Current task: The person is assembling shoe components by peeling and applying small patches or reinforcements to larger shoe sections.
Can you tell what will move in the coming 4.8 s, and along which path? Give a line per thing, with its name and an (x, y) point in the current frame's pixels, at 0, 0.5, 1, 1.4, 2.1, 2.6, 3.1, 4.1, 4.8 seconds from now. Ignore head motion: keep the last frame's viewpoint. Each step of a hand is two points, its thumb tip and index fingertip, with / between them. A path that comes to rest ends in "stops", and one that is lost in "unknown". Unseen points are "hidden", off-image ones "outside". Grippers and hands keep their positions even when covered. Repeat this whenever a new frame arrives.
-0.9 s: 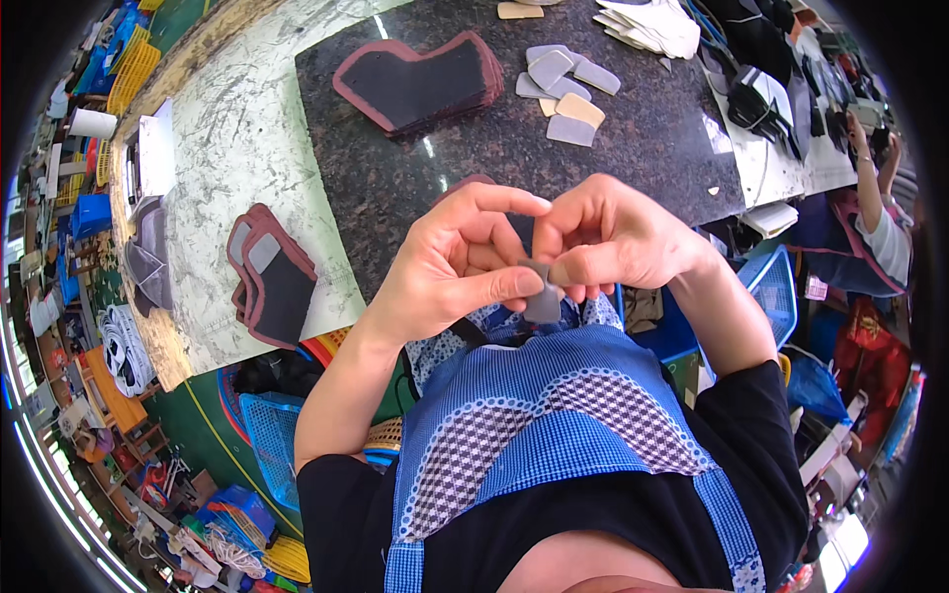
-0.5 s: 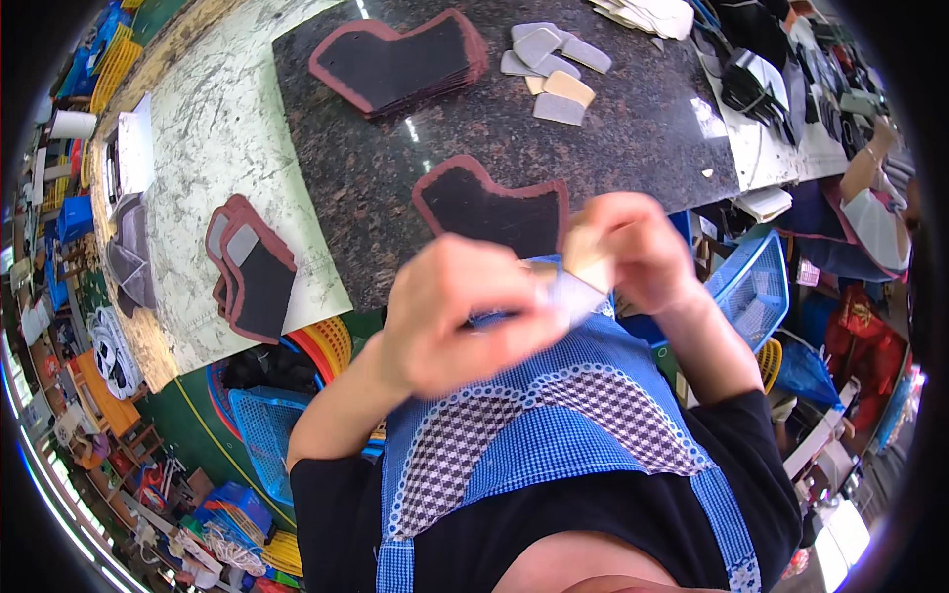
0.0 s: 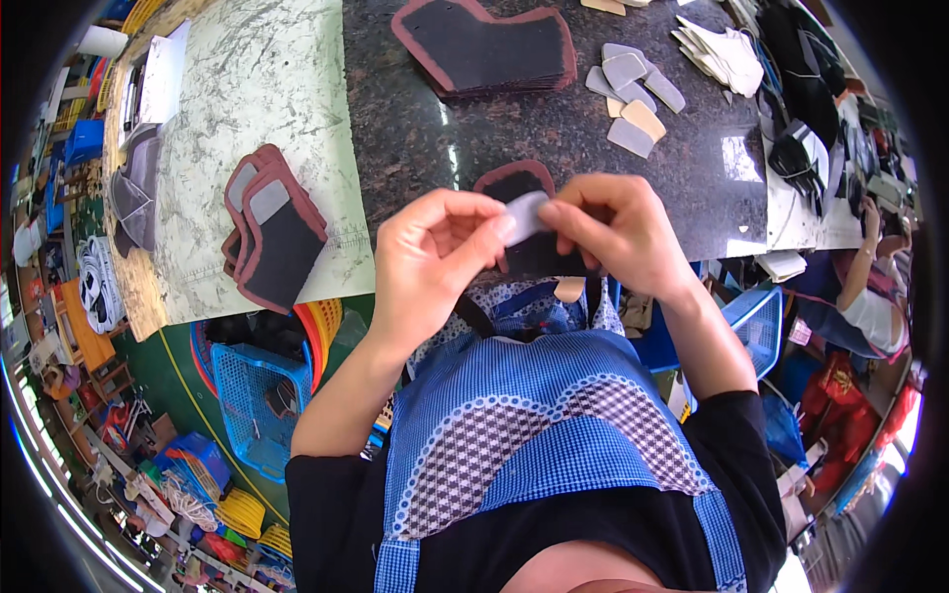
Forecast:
small gray adhesive patch: (525, 216) (517, 176) (516, 188) (516, 188) hidden hidden hidden hidden hidden
small gray adhesive patch: (630, 138) (630, 138) (630, 138) (630, 138) (630, 138) (619, 206) (595, 301) (535, 199) (517, 190)
black shoe panel with maroon edge: (486, 47) (486, 47) (459, 32) (483, 42) (559, 208) (564, 237) stops
left hand: (509, 228)/(501, 209) (499, 195)/(499, 185) (403, 166)/(398, 140) (424, 150)/(413, 119) (517, 253)/(529, 226) (548, 237)/(553, 189) (591, 288)/(605, 234) (522, 210)/(498, 190) (529, 289)/(535, 248)
right hand: (552, 219)/(555, 233) (540, 178)/(569, 182) (502, 64)/(490, 51) (522, 100)/(518, 66) (581, 273)/(582, 262) (617, 172)/(636, 155) (617, 284)/(605, 290) (552, 201)/(568, 216) (531, 89)/(527, 70)

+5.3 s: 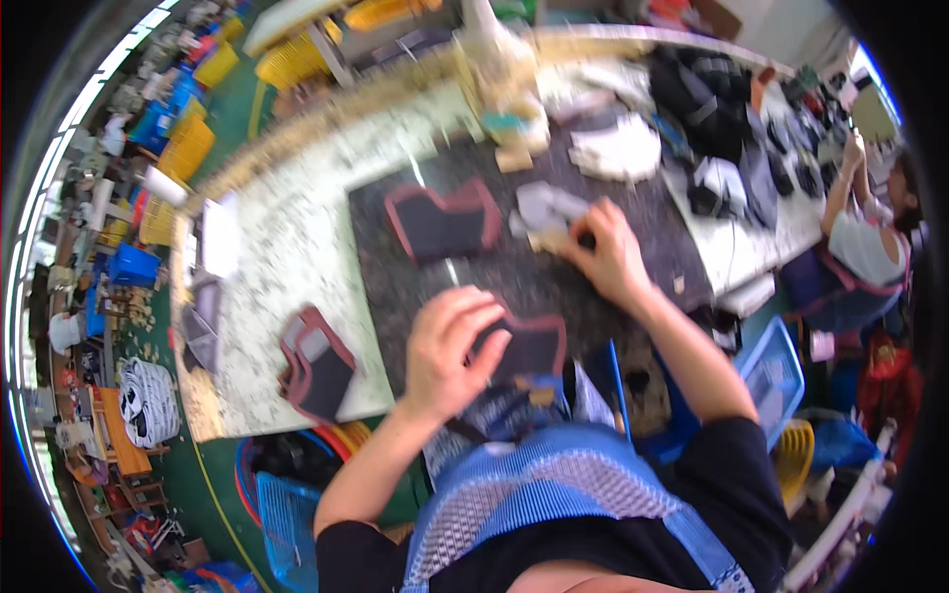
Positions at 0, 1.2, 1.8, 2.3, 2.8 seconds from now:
blue rectangular plastic basket: (289, 531) (289, 531) (311, 549) (276, 475) (271, 524)
tied bundle of black shoe pieces: hidden hidden hidden (374, 588) outside
left hand: (503, 337)/(500, 313) (385, 447)/(400, 460) (400, 570)/(398, 573) (381, 579)/(365, 580) outside
right hand: (568, 251)/(582, 240) (393, 354)/(410, 340) (346, 514)/(328, 521) (314, 474)/(309, 473) (365, 578)/(346, 578)

